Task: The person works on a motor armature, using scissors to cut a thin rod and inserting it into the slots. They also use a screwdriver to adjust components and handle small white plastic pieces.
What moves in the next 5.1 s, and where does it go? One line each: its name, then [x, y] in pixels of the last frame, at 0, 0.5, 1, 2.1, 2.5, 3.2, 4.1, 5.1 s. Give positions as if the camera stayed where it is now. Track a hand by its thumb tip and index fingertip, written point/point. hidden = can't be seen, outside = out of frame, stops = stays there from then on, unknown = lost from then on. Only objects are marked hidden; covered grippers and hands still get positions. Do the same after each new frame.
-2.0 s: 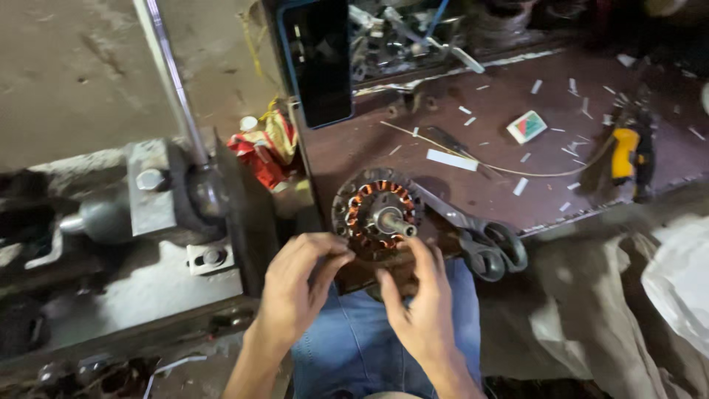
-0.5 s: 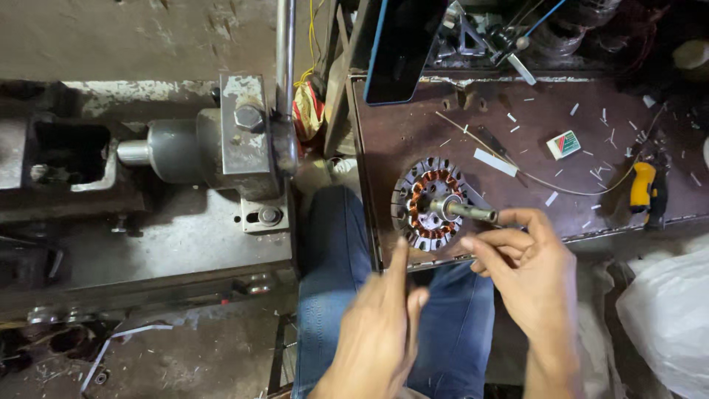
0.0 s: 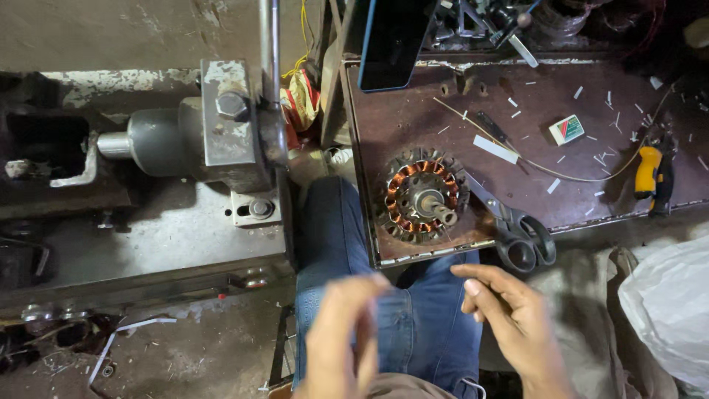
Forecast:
copper-wound motor armature: [422, 198] [418, 196] [422, 200] [415, 204] [415, 204] [426, 196] [424, 195] [393, 196]
left hand: [366, 312]/[382, 271] [392, 216]/[391, 170] [408, 206]/[386, 157] [430, 368]/[438, 337] outside/[451, 388] [396, 226]/[387, 207] [427, 286]/[414, 250] [388, 262]/[396, 263]
right hand: [470, 287]/[457, 273] [465, 133]/[447, 135] [528, 223]/[518, 215] [457, 305]/[442, 280] [465, 265]/[451, 247] [480, 235]/[472, 229] outside/[399, 392] [384, 320]/[383, 323]

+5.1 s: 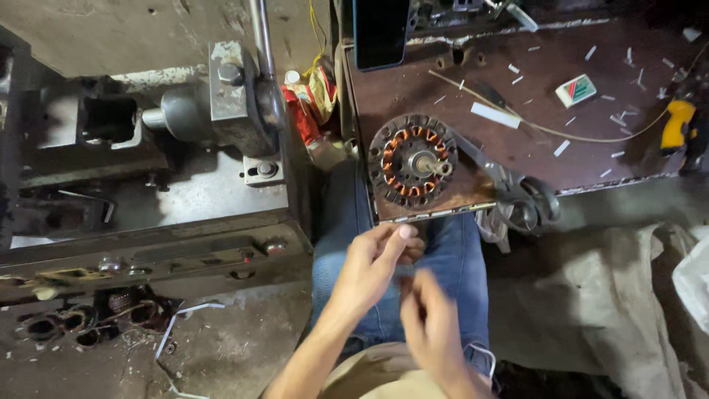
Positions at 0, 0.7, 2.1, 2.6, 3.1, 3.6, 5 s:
large black-handled scissors: [506, 183] [522, 180] hidden [506, 283] [400, 296] [404, 286] [386, 295]
long thin cream rod: [571, 137] [571, 137] [571, 137] [570, 137] [572, 62] [471, 188] [488, 160]
left hand: [405, 231]/[416, 236] [383, 314]/[386, 311] [301, 337]/[297, 329] [453, 85]/[463, 65] [401, 165]/[405, 146] [272, 234]/[374, 213] [360, 235]/[354, 227]
right hand: [409, 294]/[408, 297] [524, 205]/[514, 158] [466, 345]/[444, 312] [447, 301]/[450, 273] [378, 350]/[369, 311] [396, 327]/[403, 280] [386, 331]/[372, 315]

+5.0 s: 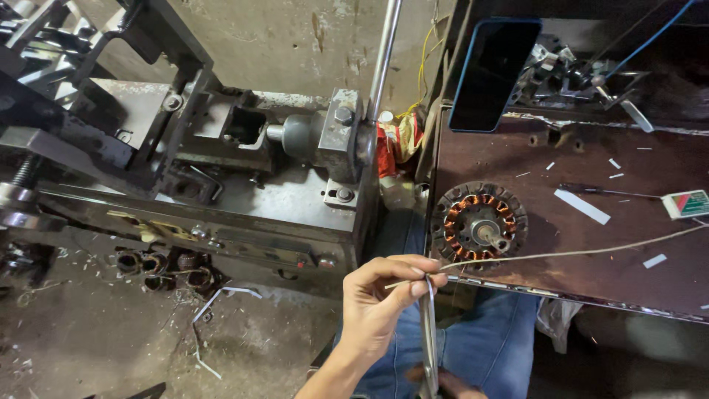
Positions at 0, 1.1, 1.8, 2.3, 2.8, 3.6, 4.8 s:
large black-handled scissors: [429, 349] [556, 252] [474, 318] [435, 255] [422, 258] [693, 310] [693, 297]
long thin cream rod: [576, 254] [635, 240] [600, 258] [603, 278] [582, 280] [641, 263] [597, 233]
left hand: [424, 283]/[420, 274] [413, 255]/[411, 227] [403, 208]/[392, 195] [404, 219]/[392, 217] [383, 222]/[365, 221] [433, 324]/[436, 317] [563, 300]/[585, 276]
right hand: [417, 385]/[406, 364] [473, 272]/[505, 245] [415, 353]/[439, 309] [404, 297]/[414, 271] [394, 293]/[402, 273] [664, 355]/[701, 289] [592, 322]/[592, 289]

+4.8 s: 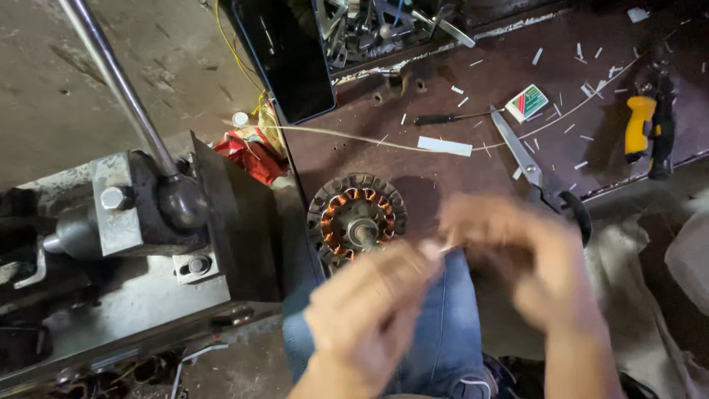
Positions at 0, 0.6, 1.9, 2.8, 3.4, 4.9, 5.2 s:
short cream rod piece: hidden hidden [389, 301] [503, 347] outside outside outside
short cream rod piece: [445, 247] [444, 176] [457, 165] stops
left hand: [427, 270]/[429, 247] [350, 319]/[335, 308] [397, 358]/[395, 346] [534, 371]/[531, 354] outside/[590, 380] outside/[568, 391] outside/[549, 381]
right hand: [473, 253]/[462, 224] [457, 183]/[461, 172] [401, 306]/[393, 304] outside/[687, 395] outside outside outside

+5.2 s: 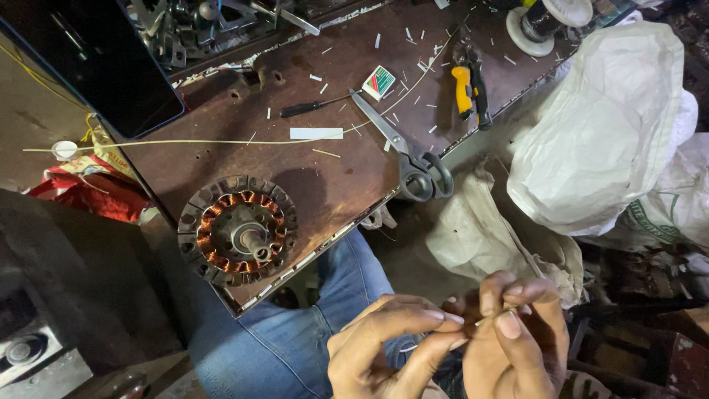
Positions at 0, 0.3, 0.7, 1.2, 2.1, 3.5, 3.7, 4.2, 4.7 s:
short cream rod piece: [494, 317] [495, 320] [489, 312] [478, 313] [436, 306] [433, 312] [418, 312] [301, 319] [249, 273]
left hand: [464, 335]/[434, 317] [465, 334]/[434, 319] [460, 327]/[430, 312] [455, 329]/[429, 314] [410, 330]/[403, 311] [386, 330]/[376, 314] [385, 335]/[381, 309] [415, 376]/[406, 363] [222, 340]/[242, 306]
right hand: [505, 320]/[512, 306] [508, 324]/[514, 310] [504, 321]/[513, 298] [494, 319]/[505, 307] [450, 308]/[448, 295] [425, 319]/[427, 308] [406, 316]/[411, 305] [308, 308]/[321, 293] [343, 185]/[345, 175]

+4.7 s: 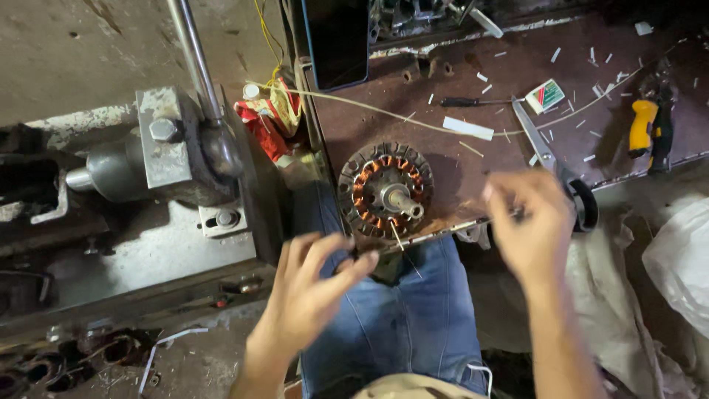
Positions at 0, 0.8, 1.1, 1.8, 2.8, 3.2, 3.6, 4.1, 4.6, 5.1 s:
long thin cream rod: [460, 132] [460, 132] [460, 132] [460, 132] [460, 132] [460, 132] [460, 132] [460, 132] [473, 134] [484, 118]
short cream rod piece: [471, 149] [626, 264] [631, 286] [576, 273] [502, 266] [491, 272] [443, 260] [395, 249] [356, 239] [356, 239]
left hand: [344, 282]/[372, 261] [527, 273]/[528, 243] [546, 296]/[548, 266] [547, 296]/[538, 266] [467, 297]/[448, 266] [464, 295]/[452, 268] [437, 334]/[432, 304] [449, 222]/[509, 179] [443, 131]/[479, 132] [423, 123]/[489, 125]
right hand: [487, 188]/[494, 179] [620, 275]/[638, 250] [620, 288]/[672, 267] [577, 283]/[609, 263] [509, 276]/[521, 251] [495, 284]/[518, 251] [413, 306]/[430, 269] [491, 237]/[505, 212] [543, 205]/[564, 170] [538, 210]/[568, 174]

